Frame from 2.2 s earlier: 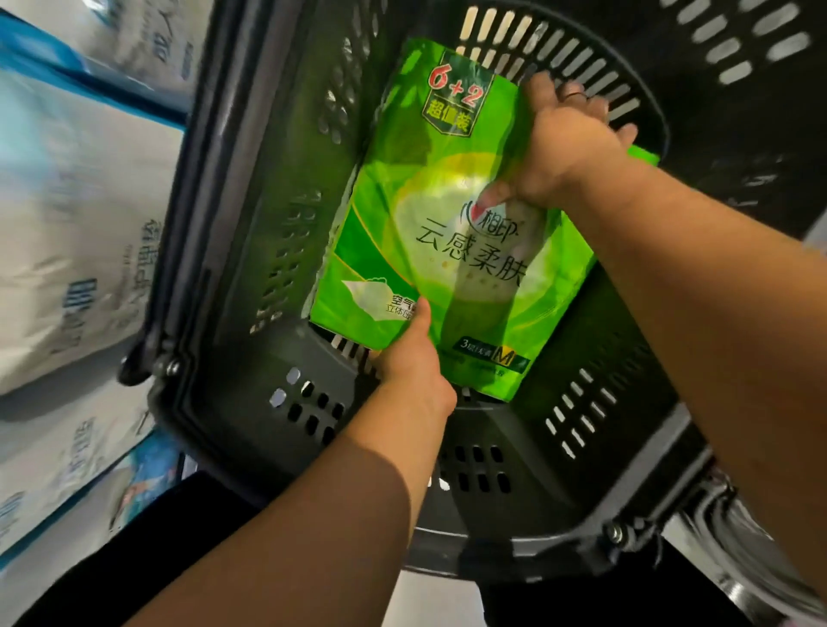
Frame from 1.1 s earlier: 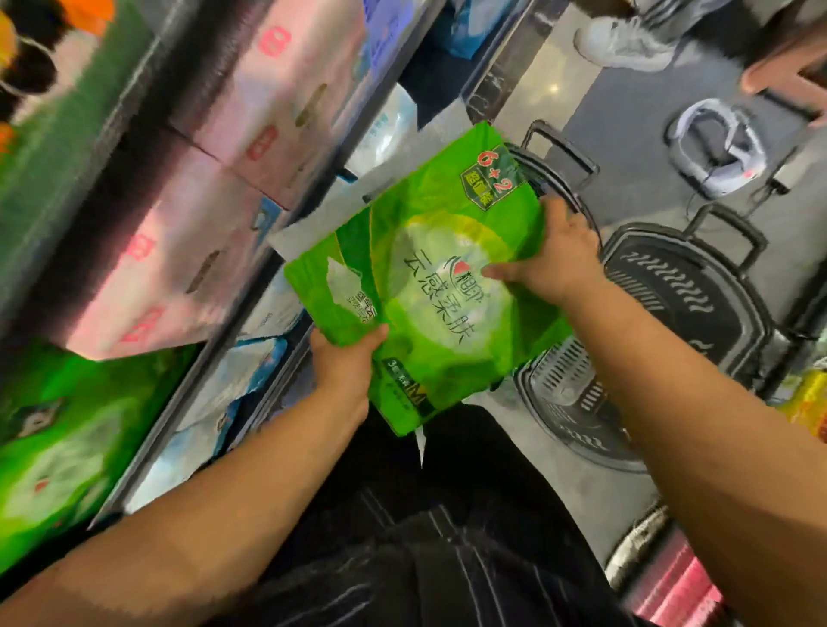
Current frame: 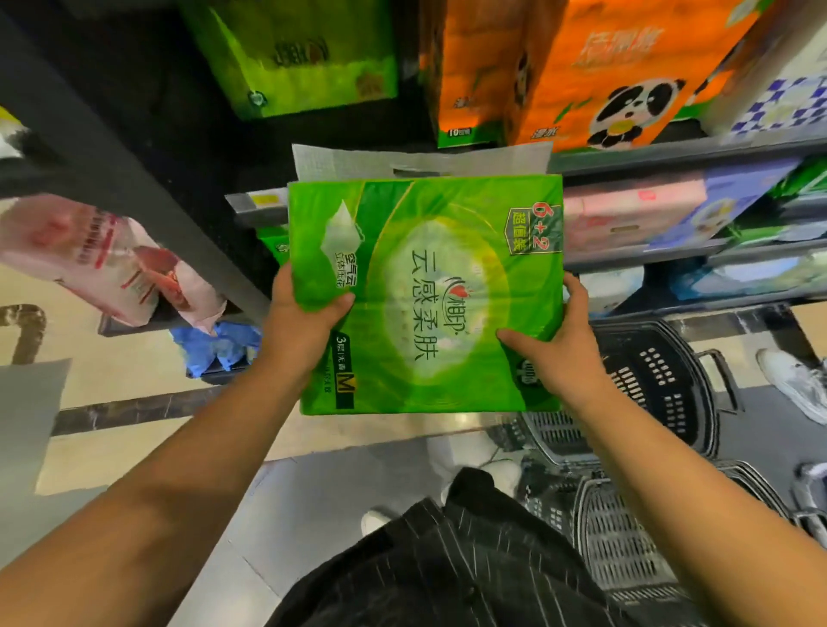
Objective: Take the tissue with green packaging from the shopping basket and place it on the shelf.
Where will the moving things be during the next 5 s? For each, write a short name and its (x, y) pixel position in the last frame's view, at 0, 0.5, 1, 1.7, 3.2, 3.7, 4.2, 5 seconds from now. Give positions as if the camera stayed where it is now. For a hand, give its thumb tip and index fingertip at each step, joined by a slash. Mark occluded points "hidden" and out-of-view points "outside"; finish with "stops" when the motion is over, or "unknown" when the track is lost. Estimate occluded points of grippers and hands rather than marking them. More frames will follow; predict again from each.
green 6+2 tissue pack: (426, 295) (110, 126) outside hidden outside outside outside outside
left hand: (347, 291)/(299, 255) (122, 155)/(26, 80) outside unknown
right hand: (498, 329)/(550, 268) (393, 192)/(477, 66) outside outside outside outside outside outside

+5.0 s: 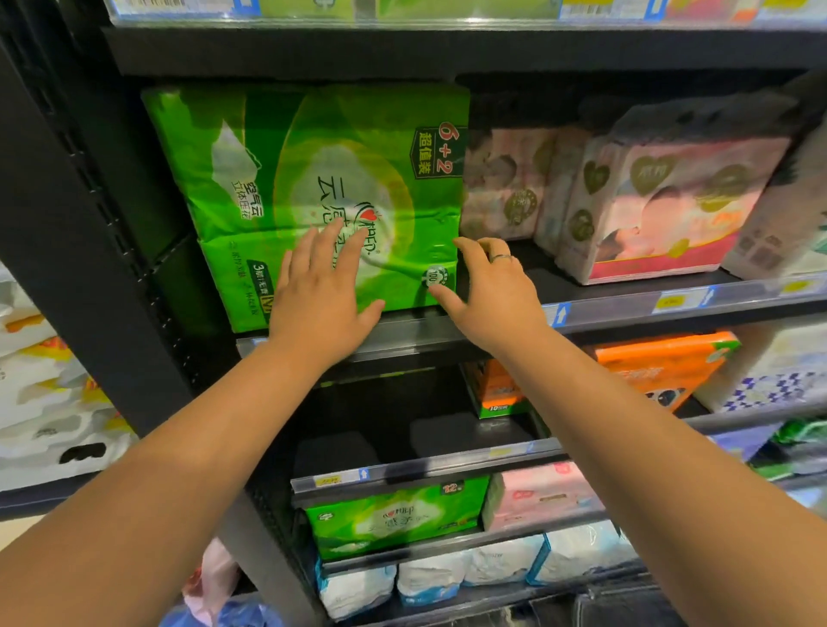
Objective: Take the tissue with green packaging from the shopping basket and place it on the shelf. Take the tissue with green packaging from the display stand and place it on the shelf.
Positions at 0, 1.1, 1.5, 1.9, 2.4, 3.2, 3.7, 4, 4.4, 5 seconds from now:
green 6+2 tissue pack: (329, 213) (373, 292) hidden hidden hidden hidden hidden hidden hidden hidden
left hand: (381, 299)/(356, 227) outside unknown
right hand: (435, 290)/(461, 240) outside/(246, 597) unknown

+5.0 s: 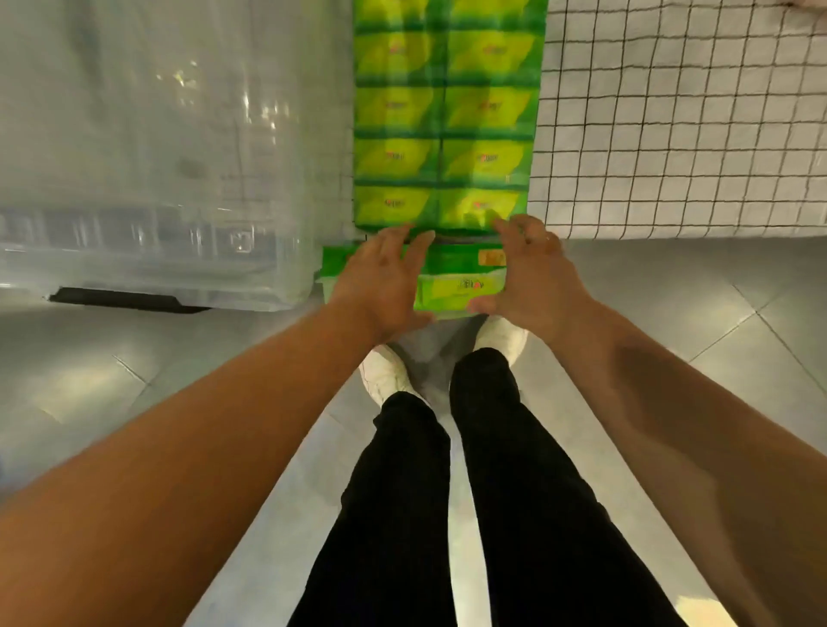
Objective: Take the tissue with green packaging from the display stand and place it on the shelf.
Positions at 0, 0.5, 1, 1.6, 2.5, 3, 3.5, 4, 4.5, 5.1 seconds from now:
green and yellow tissue ten-pack: (424, 278) (411, 285) (416, 296) (456, 414) outside outside outside outside outside outside
left hand: (434, 311)/(424, 221) (424, 300)/(426, 227) (429, 335)/(434, 254) outside/(460, 505) outside outside outside outside outside outside
right hand: (469, 301)/(496, 215) (469, 307)/(475, 235) (484, 344)/(518, 258) outside/(820, 605) outside outside outside outside outside outside

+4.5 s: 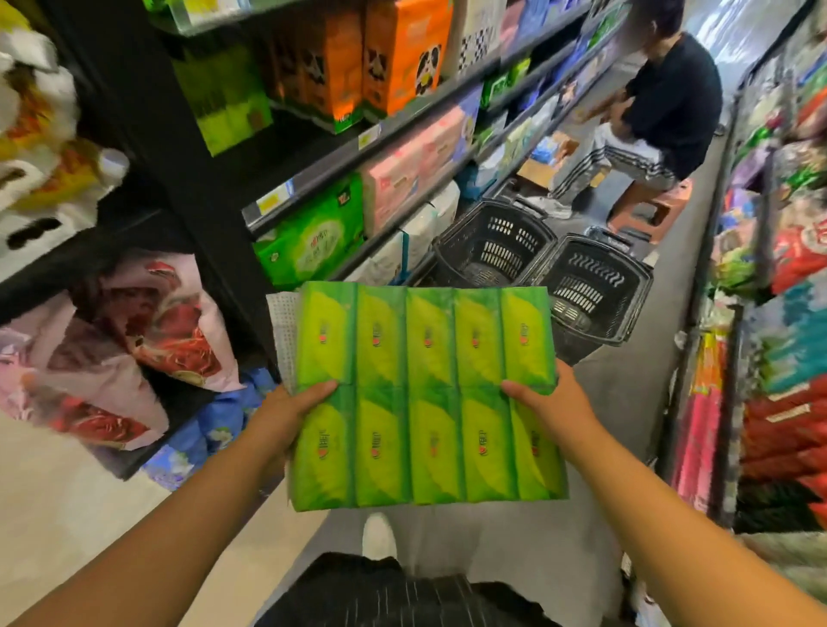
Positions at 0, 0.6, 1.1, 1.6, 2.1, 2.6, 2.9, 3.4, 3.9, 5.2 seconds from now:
green and yellow tissue ten-pack: (426, 392) (431, 217) (396, 154) (365, 117) (366, 67) (353, 36) (348, 52) (326, 49) (303, 70) (274, 108)
left hand: (332, 382)/(332, 368) (358, 223)/(351, 236) (345, 165)/(308, 177) (325, 113)/(239, 151) (325, 80)/(266, 79) (313, 85)/(254, 53) (329, 68)/(252, 47) (325, 86)/(233, 46) (278, 110)/(242, 82) (293, 177)/(254, 134)
right hand: (501, 379)/(530, 352) (474, 204)/(485, 188) (429, 122)/(423, 109) (396, 75)/(390, 65) (403, 14)/(376, 17) (394, 32)/outside (385, 75)/(379, 19) (371, 61)/(366, 12) (350, 70)/(342, 38) (323, 119)/(322, 92)

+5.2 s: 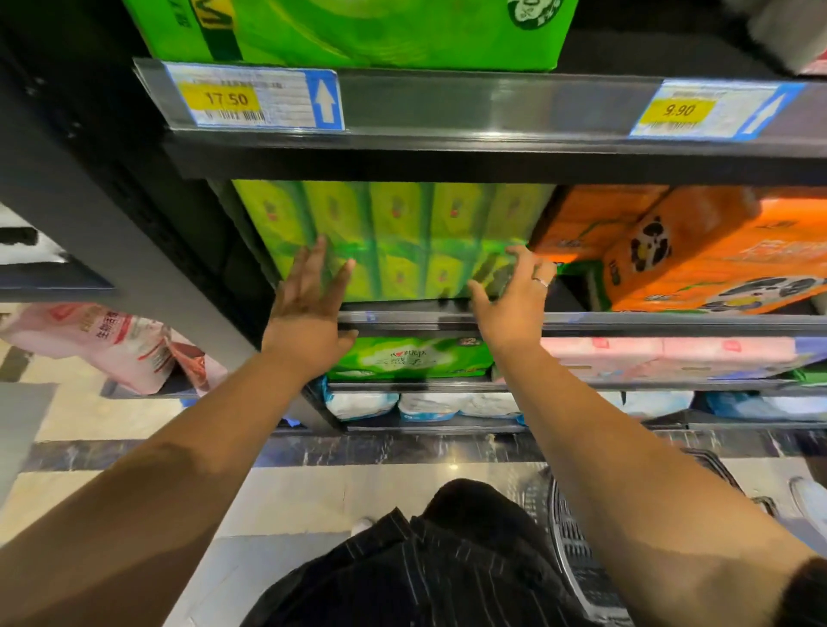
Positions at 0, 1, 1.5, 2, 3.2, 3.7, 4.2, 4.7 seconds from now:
green and yellow tissue ten-pack: (398, 239) (389, 214) (389, 205) (389, 198) (389, 211) (389, 211) hidden hidden
left hand: (354, 328)/(346, 254) (324, 279)/(332, 214) (327, 263)/(332, 198) (323, 256)/(332, 193) (333, 360)/(287, 296) (144, 549)/(52, 519) outside unknown
right hand: (469, 282)/(504, 246) (460, 282)/(439, 244) (433, 260)/(431, 227) (454, 272)/(438, 247) (396, 331)/(402, 266) (210, 471)/(198, 392) outside outside

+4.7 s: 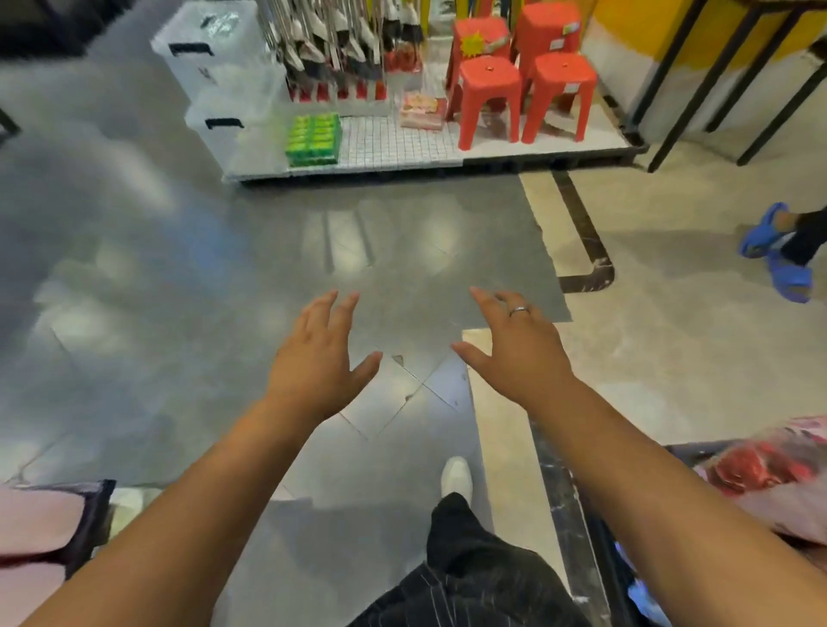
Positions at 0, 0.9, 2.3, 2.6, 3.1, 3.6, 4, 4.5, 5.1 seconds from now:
green and yellow tissue ten-pack: (313, 137) (313, 137) (313, 137) (313, 137) (310, 137) (320, 143) (321, 144) (314, 121) (291, 90)
left hand: (377, 335)/(348, 274) (263, 90)/(243, 66) (261, 29)/(254, 33) (279, 69)/(271, 75) (303, 130)/(292, 142) (301, 130)/(289, 144) (300, 136)/(293, 145) (285, 109)/(278, 118) (257, 76)/(245, 85)
right hand: (451, 324)/(473, 271) (303, 93)/(315, 73) (280, 27)/(287, 23) (296, 69)/(300, 66) (312, 119)/(313, 111) (329, 120)/(340, 120) (325, 120)/(333, 120) (319, 93)/(327, 97) (298, 58)/(305, 58)

